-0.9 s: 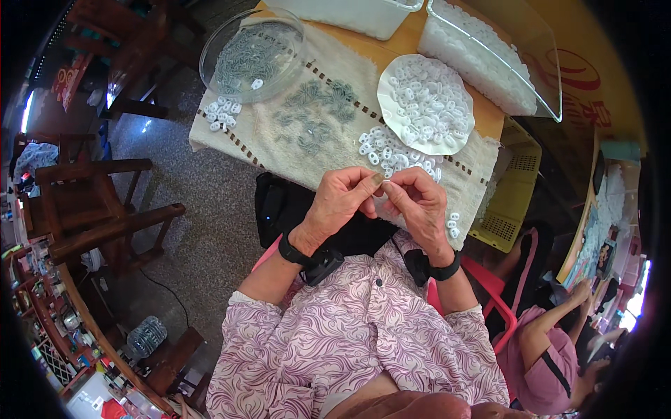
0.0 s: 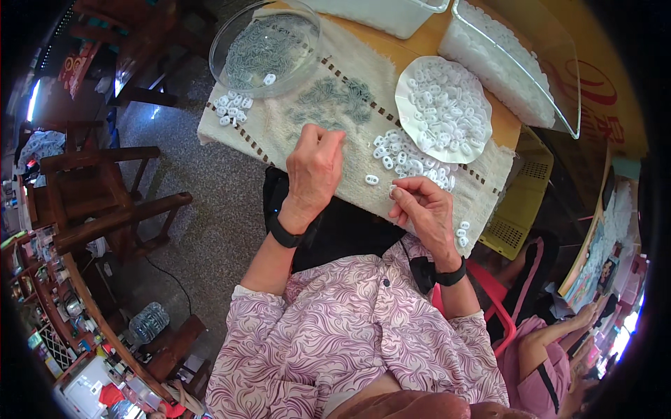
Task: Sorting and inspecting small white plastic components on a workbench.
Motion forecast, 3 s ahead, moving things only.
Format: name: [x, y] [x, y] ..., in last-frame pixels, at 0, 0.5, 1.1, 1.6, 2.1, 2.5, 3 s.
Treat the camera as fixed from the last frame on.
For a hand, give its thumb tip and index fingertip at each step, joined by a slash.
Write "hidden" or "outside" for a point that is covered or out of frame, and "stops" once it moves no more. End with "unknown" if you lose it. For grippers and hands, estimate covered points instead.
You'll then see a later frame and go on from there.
tiny gray metal clip: hidden hidden [382, 177] [391, 187] hidden hidden hidden
left hand: [339, 143]/[341, 137] [338, 145]/[341, 137] [373, 175]/[376, 168] [384, 186]/[387, 176] [383, 188]/[388, 179] [386, 191]/[388, 183] [384, 185]/[388, 175]

